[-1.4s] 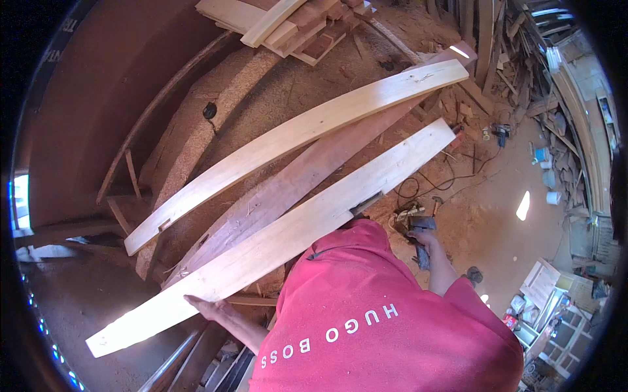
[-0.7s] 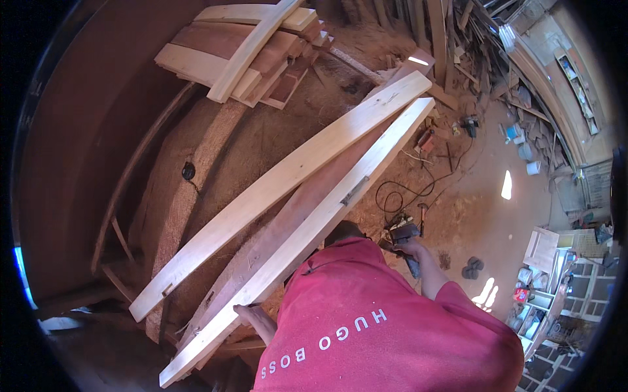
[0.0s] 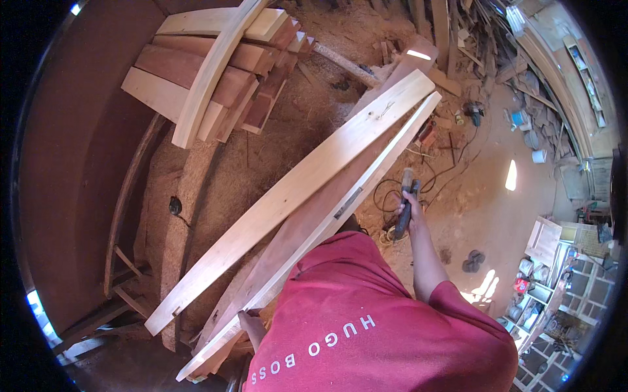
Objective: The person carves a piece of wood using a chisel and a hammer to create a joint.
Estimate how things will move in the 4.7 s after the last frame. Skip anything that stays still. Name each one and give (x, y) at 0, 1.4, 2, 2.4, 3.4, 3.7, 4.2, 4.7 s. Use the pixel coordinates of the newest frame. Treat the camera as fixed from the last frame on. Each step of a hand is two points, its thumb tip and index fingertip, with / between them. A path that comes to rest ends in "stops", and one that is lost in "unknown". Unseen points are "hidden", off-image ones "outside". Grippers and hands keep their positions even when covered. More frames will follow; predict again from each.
long pale plank with a slot in its edge: (319, 232) (331, 196) (294, 241) (288, 254) (327, 210) stops
heavy metal hammer: (407, 208) (409, 117) (403, 150) (386, 159) (385, 174) (380, 145) (451, 166) (461, 167)
wooden-handled chisel: (406, 186) (398, 101) (392, 133) (371, 137) (358, 181) (333, 154) (333, 121) (398, 167)
left hand: (239, 309)/(245, 311) (266, 264)/(275, 267) (287, 256)/(283, 249) (286, 266)/(285, 263) (307, 244)/(288, 226) (348, 150)/(344, 137) (352, 120)/(337, 105) (410, 175)/(417, 152)
right hand: (403, 193)/(401, 193) (399, 110)/(403, 110) (393, 140)/(391, 139) (376, 147)/(373, 146) (374, 192)/(373, 177) (375, 167)/(367, 148) (437, 177)/(442, 171) (451, 184)/(454, 177)

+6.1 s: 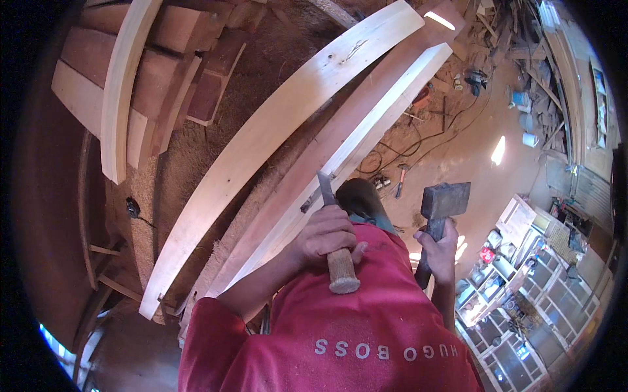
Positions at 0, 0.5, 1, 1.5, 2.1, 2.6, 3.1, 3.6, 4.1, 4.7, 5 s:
heavy metal hammer: (440, 218) (438, 221) (439, 219) (436, 219) (442, 302) (419, 310) (415, 277) (434, 300) (422, 310) stops
wooden-handled chisel: (335, 240) (343, 229) (344, 228) (332, 221) (351, 220) (352, 218) (352, 208) (344, 224) stops
left hand: (365, 240)/(353, 241) (367, 230)/(356, 233) (367, 228)/(357, 230) (356, 215)/(348, 219) (374, 230)/(360, 223) (373, 229)/(363, 221) (372, 224)/(362, 214) (367, 239)/(353, 227) (366, 236)/(353, 226) (367, 237)/(353, 229) (366, 231)/(352, 226)
right hand: (419, 233)/(428, 222) (419, 235)/(427, 226) (419, 234)/(427, 227) (417, 235)/(425, 227) (415, 286)/(418, 277) (416, 298)/(415, 282) (420, 274)/(417, 255) (427, 281)/(428, 265) (409, 288)/(418, 266) (416, 286)/(415, 268) (416, 282)/(412, 267)

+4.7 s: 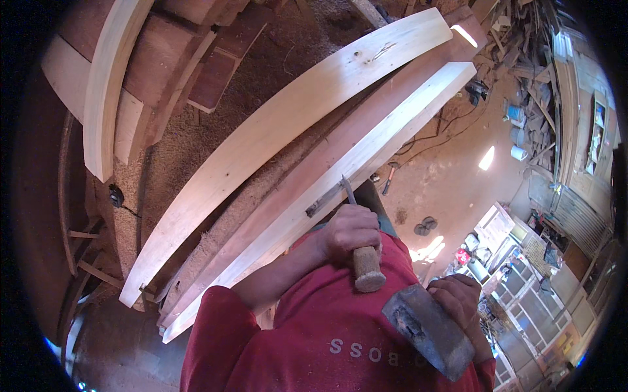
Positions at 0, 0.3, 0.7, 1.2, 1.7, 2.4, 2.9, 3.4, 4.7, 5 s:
heavy metal hammer: (430, 328) (429, 326) (425, 325) (422, 324) (419, 327) (415, 303) (433, 356) (427, 338) (421, 342) (413, 338)
left hand: (381, 254)/(369, 246) (381, 248)/(368, 242) (382, 256)/(372, 244) (382, 248)/(370, 244) (379, 255)/(368, 243) (382, 247)/(375, 235) (379, 240)/(367, 232) (379, 248)/(366, 238) (373, 244)/(362, 236) (373, 244)/(361, 240)
right hand: (427, 303)/(429, 289) (427, 299)/(427, 288) (424, 301)/(424, 288) (423, 302)/(423, 288) (422, 303)/(420, 289) (422, 294)/(424, 280) (429, 314)/(429, 307) (427, 305)/(428, 300) (421, 305)/(420, 301) (415, 301)/(414, 297)

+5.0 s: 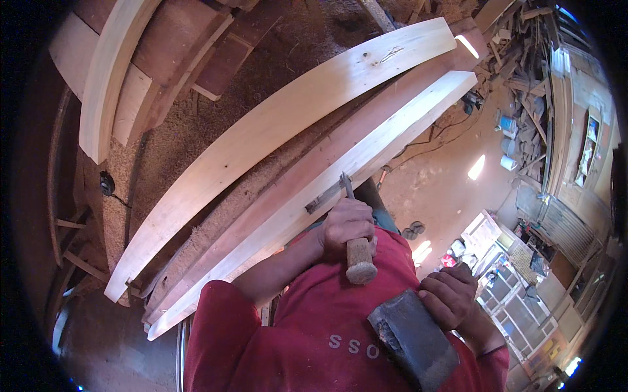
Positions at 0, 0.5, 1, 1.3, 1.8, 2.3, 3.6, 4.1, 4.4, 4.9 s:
heavy metal hammer: (417, 335) (406, 337) (423, 277) (457, 254) (451, 177) (439, 154) (437, 249) (443, 237) (452, 226) (454, 239)
wooden-handled chisel: (356, 235) (355, 233) (365, 226) (369, 184) (246, 222) (359, 222) (348, 242) (343, 239) (351, 255) (344, 257)
left hand: (376, 242)/(365, 237) (376, 239)/(365, 231) (382, 229)/(371, 228) (366, 189)/(358, 178) (265, 212)/(238, 200) (380, 221)/(367, 212) (368, 249)/(359, 241) (365, 244)/(357, 235) (368, 263)/(362, 255) (360, 262)/(354, 256)
right hand: (418, 299)/(418, 294) (412, 299)/(409, 289) (415, 274)/(420, 261) (428, 258)/(431, 243) (426, 203)/(428, 181) (416, 186)/(421, 169) (398, 266)/(416, 241) (405, 255)/(416, 236) (409, 247)/(422, 231) (410, 256)/(431, 232)

